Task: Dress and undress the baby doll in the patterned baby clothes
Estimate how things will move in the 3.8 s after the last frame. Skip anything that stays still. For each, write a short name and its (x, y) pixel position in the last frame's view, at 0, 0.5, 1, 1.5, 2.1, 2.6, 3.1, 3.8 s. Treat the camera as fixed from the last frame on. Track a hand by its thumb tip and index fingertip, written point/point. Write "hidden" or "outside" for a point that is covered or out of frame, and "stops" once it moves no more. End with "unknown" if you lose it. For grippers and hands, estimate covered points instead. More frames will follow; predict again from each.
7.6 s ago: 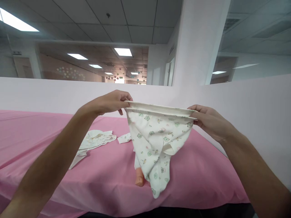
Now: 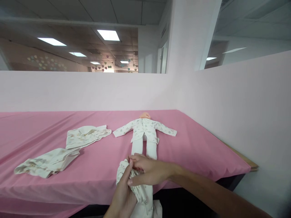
white baby pants with green pattern: (141, 193) (138, 184) (141, 177) (143, 176) (140, 170) (157, 147) (152, 153) (156, 155)
left hand: (137, 160)/(141, 153) (140, 163)/(140, 153) (136, 170)/(139, 160) (139, 165)/(130, 152) (133, 163)/(131, 154) (128, 159)/(124, 153) (134, 147)/(131, 141) (153, 147)/(153, 141)
right hand: (131, 182)/(137, 178) (139, 169)/(137, 168) (144, 158)/(143, 158) (144, 148)/(142, 141) (140, 192)/(136, 188) (172, 130)/(168, 128) (171, 173)/(168, 163) (176, 157)/(179, 162)

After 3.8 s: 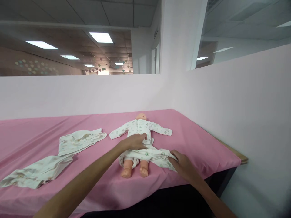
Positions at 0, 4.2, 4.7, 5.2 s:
white baby pants with green pattern: (151, 155) (137, 158) (138, 161) (143, 157)
right hand: (170, 156)/(173, 161) (150, 158)/(146, 159) (150, 151)/(146, 151) (158, 151)/(157, 144)

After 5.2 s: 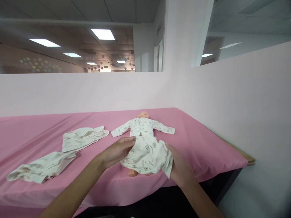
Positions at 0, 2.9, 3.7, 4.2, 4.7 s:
white baby pants with green pattern: (147, 156) (157, 171) (161, 164) (162, 160) (155, 159)
left hand: (139, 141)/(145, 144) (159, 152)/(162, 149) (163, 166)/(166, 150) (156, 161)/(159, 161) (153, 153)/(152, 158)
right hand: (162, 150)/(161, 143) (170, 160)/(170, 156) (166, 151)/(161, 150) (163, 151)/(163, 152) (159, 161)/(158, 159)

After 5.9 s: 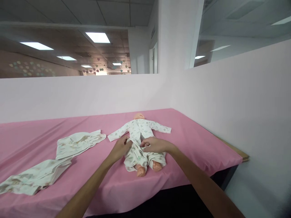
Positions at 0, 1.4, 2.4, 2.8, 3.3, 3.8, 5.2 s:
white baby pants with green pattern: (143, 156) (145, 152) (145, 152) (145, 152) (145, 153) (144, 148) (144, 147)
baby doll in patterned top: (140, 133) (141, 132) (140, 130) (140, 129) (137, 124) stops
left hand: (132, 140)/(130, 144) (129, 137)/(130, 136) (131, 127)/(130, 125) (133, 126)/(133, 124) (133, 143)/(132, 142) (132, 131)/(129, 134) (128, 134)/(128, 135)
right hand: (146, 151)/(142, 149) (155, 135)/(152, 133) (151, 126)/(150, 125) (151, 127)/(152, 132) (151, 140)/(151, 141) (148, 133)/(148, 131) (154, 129)/(153, 130)

